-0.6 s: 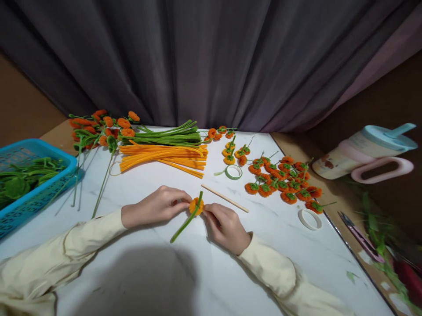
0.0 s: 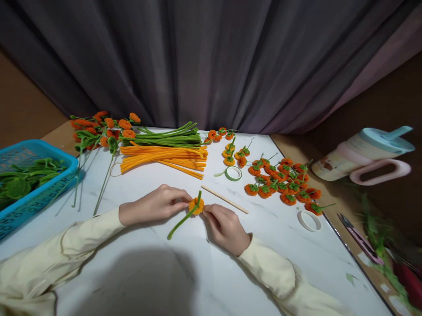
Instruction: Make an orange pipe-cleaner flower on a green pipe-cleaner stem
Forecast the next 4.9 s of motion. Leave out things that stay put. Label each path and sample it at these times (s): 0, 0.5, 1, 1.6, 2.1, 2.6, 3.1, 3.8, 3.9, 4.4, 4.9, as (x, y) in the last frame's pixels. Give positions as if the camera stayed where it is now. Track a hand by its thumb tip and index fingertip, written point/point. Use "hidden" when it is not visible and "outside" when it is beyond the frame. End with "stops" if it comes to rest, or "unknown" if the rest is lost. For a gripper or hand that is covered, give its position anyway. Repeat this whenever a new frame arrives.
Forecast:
orange pipe-cleaner flower with green stem: (196, 207) (196, 208) (195, 211) (196, 212) (196, 211) (196, 211) (195, 212) (190, 217) (189, 219) (189, 222) (187, 224)
left hand: (189, 204)/(194, 204) (197, 204)/(196, 207) (199, 207)/(192, 213) (198, 207)/(193, 217) (198, 203)/(194, 219) (195, 223)/(204, 200) (192, 214)/(202, 209) (200, 235)/(203, 207) (201, 233)/(195, 217) (199, 229)/(189, 224) (203, 232)/(188, 227)
right hand: (208, 214)/(201, 214) (209, 215)/(201, 213) (210, 219)/(199, 217) (210, 218)/(200, 216) (211, 219)/(200, 216) (211, 217)/(201, 216) (209, 218)/(199, 217) (205, 224)/(196, 224) (206, 224)/(196, 225) (207, 228)/(197, 230) (204, 228)/(194, 229)

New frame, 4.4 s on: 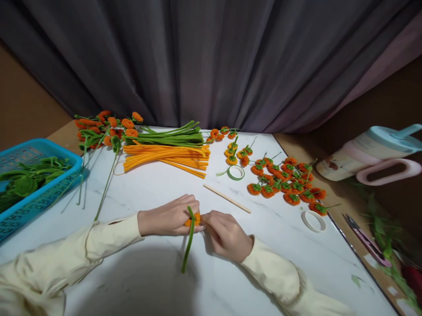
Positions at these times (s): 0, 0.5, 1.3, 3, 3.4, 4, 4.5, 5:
orange pipe-cleaner flower with green stem: (193, 220) (191, 223) (183, 227) hidden (196, 211) (195, 211) (196, 211) (197, 215)
left hand: (203, 228)/(192, 222) (207, 231)/(192, 226) (193, 218)/(181, 229) unknown
right hand: (211, 227)/(201, 229) (208, 227)/(198, 227) (210, 220)/(203, 216) unknown

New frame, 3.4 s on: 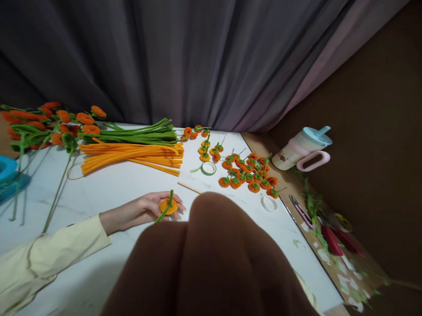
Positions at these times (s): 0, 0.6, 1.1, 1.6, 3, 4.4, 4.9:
orange pipe-cleaner flower with green stem: (168, 207) (167, 207) (167, 207) (168, 210) (174, 223) (173, 228) (175, 224)
left hand: (159, 214)/(181, 204) (161, 215)/(183, 200) (158, 215)/(180, 204) (165, 206)/(176, 212) (175, 218)/(170, 236) (175, 222)/(166, 236) (174, 219)/(163, 232)

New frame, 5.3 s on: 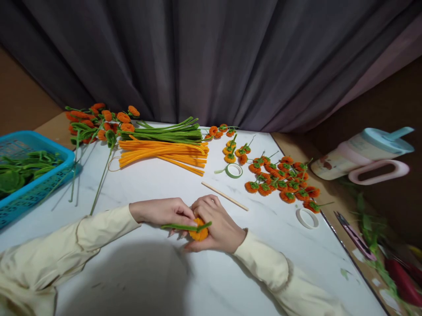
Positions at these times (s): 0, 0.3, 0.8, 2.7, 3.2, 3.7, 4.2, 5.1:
orange pipe-cleaner flower with green stem: (198, 230) (199, 233) (201, 232) (202, 231) (202, 232) (202, 227) (206, 220) (198, 207)
right hand: (181, 254)/(193, 221) (179, 256)/(198, 230) (181, 256)/(197, 234) (197, 232)/(210, 235) (197, 233)/(209, 235) (195, 230)/(204, 230) (196, 221)/(206, 221) (196, 216)/(195, 204)

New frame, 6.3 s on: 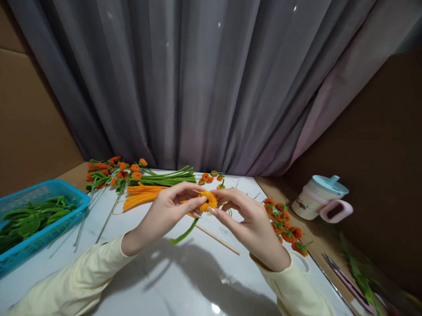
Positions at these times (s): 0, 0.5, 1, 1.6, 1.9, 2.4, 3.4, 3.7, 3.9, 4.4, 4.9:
orange pipe-cleaner flower with green stem: (207, 202) (210, 208) (210, 210) (207, 217) (207, 219) (203, 215) (109, 206) (121, 214) (141, 244) (177, 285) (184, 264)
left hand: (206, 199)/(207, 192) (194, 216)/(205, 207) (194, 220)/(203, 211) (193, 226)/(200, 221) (195, 226)/(198, 224) (191, 224)/(198, 221) (82, 228)/(92, 207) (99, 231)/(109, 216) (116, 260)/(127, 248) (160, 297)/(170, 287) (167, 276)/(176, 271)
right hand: (212, 210)/(209, 195) (215, 205)/(210, 196) (214, 208)/(214, 201) (210, 213)/(211, 207) (209, 216)/(210, 211) (206, 225)/(205, 222) unknown

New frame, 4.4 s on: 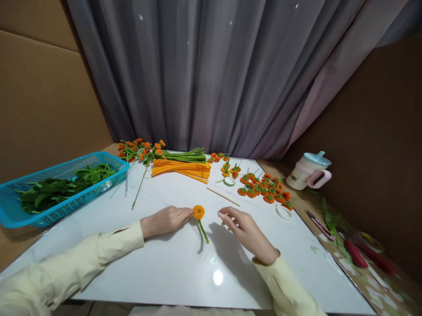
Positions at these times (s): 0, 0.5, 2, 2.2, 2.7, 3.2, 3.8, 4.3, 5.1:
orange pipe-cleaner flower with green stem: (198, 212) (202, 205) stops
left hand: (188, 217)/(194, 213) (191, 210)/(197, 208) (193, 211)/(198, 211) (194, 212)/(197, 212) (193, 209)/(198, 208) (191, 209)/(198, 208) (194, 207)/(197, 205) (193, 208)/(196, 207) (193, 210)/(197, 210)
right hand: (220, 212)/(217, 217) (196, 212)/(195, 200) (197, 217)/(196, 206) (197, 215)/(197, 208) (199, 213)/(200, 199) (199, 213)/(199, 202) (200, 211)/(201, 202) (200, 210)/(201, 202) (198, 214)/(197, 202)

